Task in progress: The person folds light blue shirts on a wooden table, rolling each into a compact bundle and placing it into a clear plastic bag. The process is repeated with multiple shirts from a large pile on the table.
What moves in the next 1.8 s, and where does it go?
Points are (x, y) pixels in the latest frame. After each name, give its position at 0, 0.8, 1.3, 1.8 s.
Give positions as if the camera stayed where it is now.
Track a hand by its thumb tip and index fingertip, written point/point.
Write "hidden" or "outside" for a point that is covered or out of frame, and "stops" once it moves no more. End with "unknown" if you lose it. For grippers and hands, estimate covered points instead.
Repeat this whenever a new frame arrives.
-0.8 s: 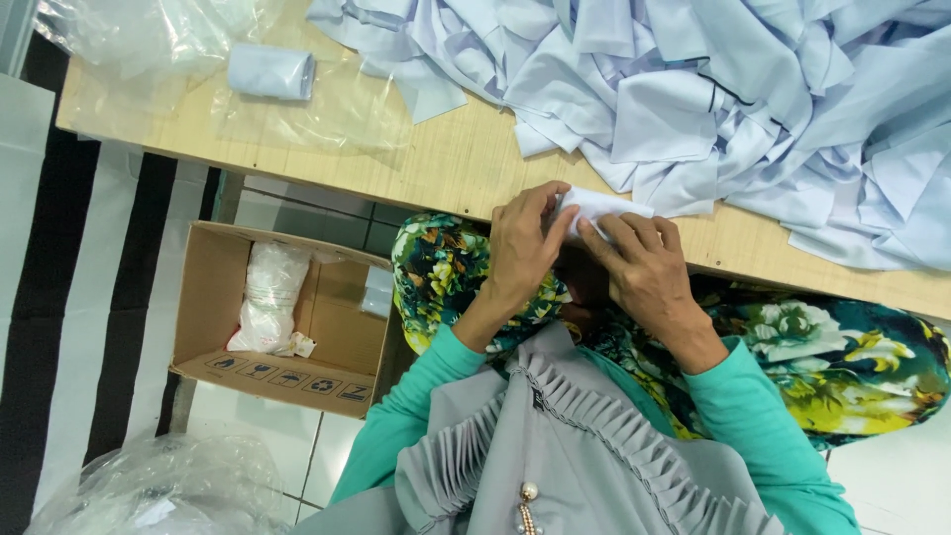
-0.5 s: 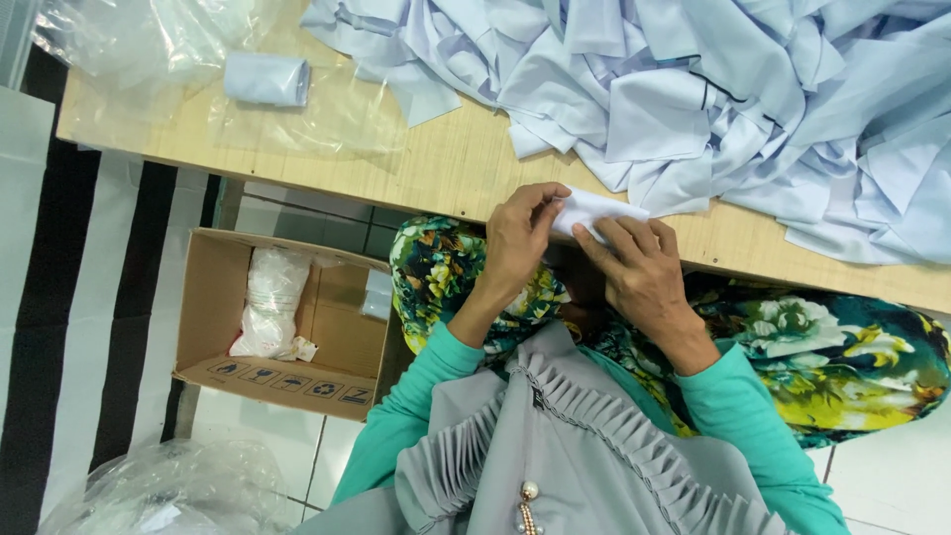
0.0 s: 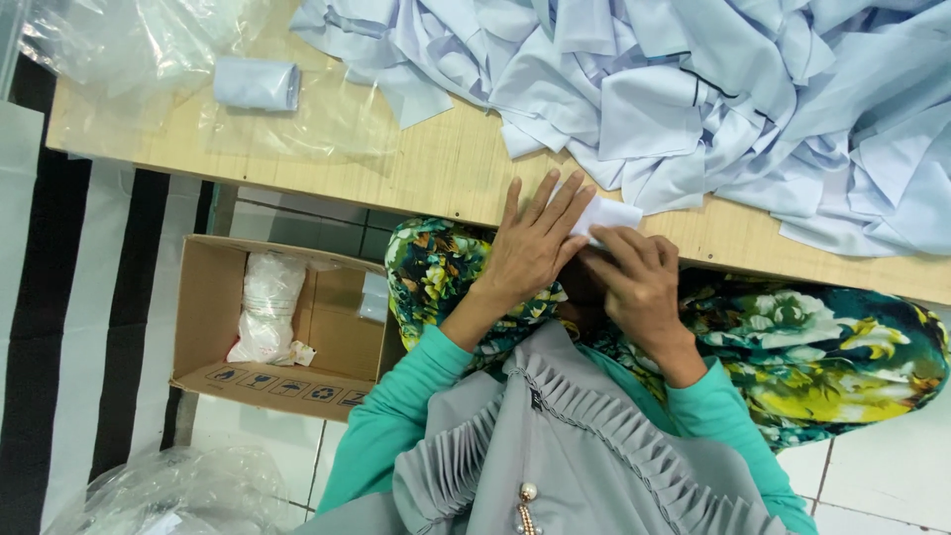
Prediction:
folded light blue shirt bundle: (597, 223) (596, 225) (585, 213) (570, 219)
left hand: (592, 237)/(595, 186) (583, 242)/(593, 206) (574, 222)/(576, 193) (545, 235)/(563, 214)
right hand: (607, 255)/(584, 255) (605, 243)/(595, 227) (596, 202)/(592, 193) (568, 207)/(580, 133)

